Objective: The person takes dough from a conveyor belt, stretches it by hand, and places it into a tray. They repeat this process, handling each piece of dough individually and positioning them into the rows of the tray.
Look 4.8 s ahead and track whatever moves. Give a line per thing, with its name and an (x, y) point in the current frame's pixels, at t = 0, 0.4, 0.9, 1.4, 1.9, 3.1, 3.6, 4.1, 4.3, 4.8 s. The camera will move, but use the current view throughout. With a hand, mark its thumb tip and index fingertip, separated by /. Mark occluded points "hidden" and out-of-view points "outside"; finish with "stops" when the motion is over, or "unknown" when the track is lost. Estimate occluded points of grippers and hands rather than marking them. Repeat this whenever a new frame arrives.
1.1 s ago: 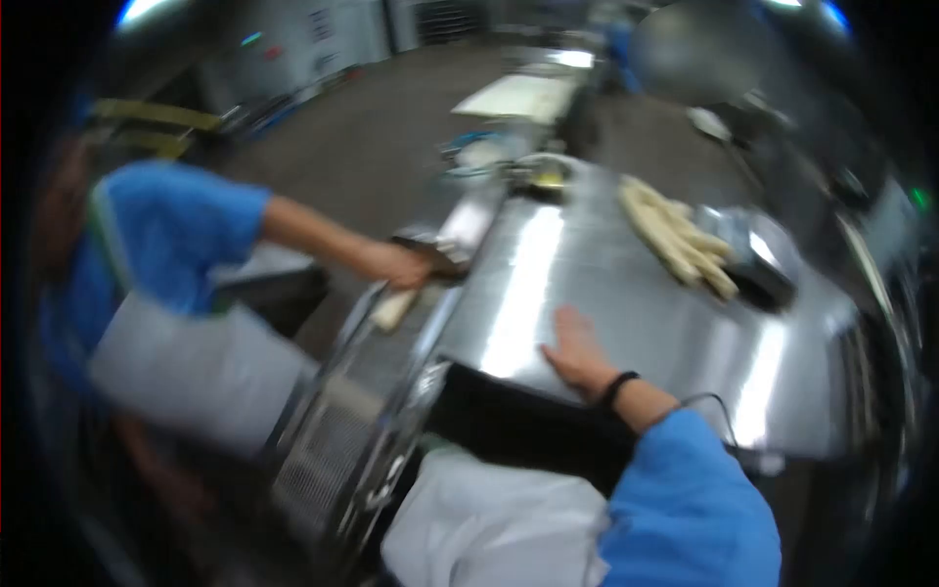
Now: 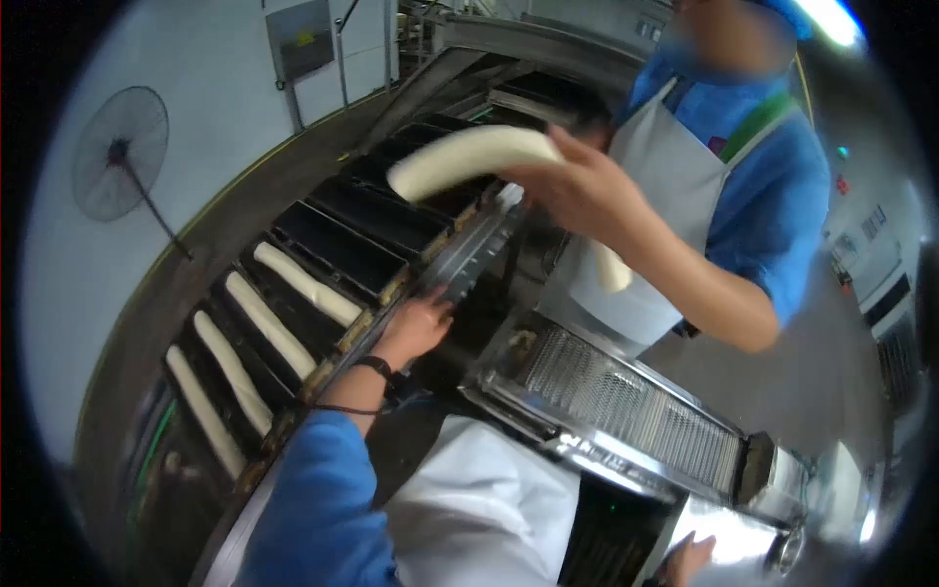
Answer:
long pale dough log: hidden hidden (737, 458) (737, 458) (725, 449) (711, 555) (688, 556) (689, 581) (690, 579) (682, 421)
black multi-row baking tray: hidden hidden (576, 99) (576, 99) (576, 99) (576, 99) (576, 99) (576, 99) (576, 99) (410, 173)
left hand: (448, 321)/(446, 305) (444, 303)/(444, 289) (454, 296)/(454, 282) (451, 307)/(450, 292) (453, 308)/(450, 294) (446, 313)/(445, 299) (447, 312)/(447, 300) (447, 294)/(447, 277) (422, 256)/(395, 231) (409, 259)/(354, 253)
right hand: (693, 532)/(713, 536) (689, 525)/(709, 534) (701, 496)/(722, 501) (705, 458)/(725, 436) (704, 442)/(708, 437) (703, 554)/(731, 544) (688, 563)/(701, 555) (672, 586)/outside (693, 581)/(684, 575) (702, 465)/(682, 433)

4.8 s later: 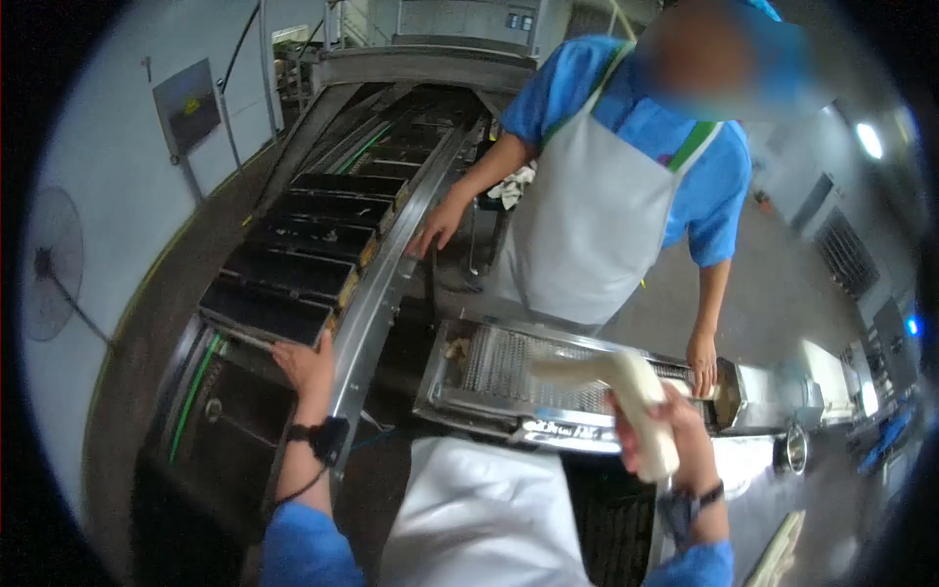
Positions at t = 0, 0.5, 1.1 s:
long pale dough log: (628, 384) (295, 267) (295, 267)
right hand: (650, 407)/(621, 390) (597, 349)/(589, 335) (694, 423)/(710, 418)

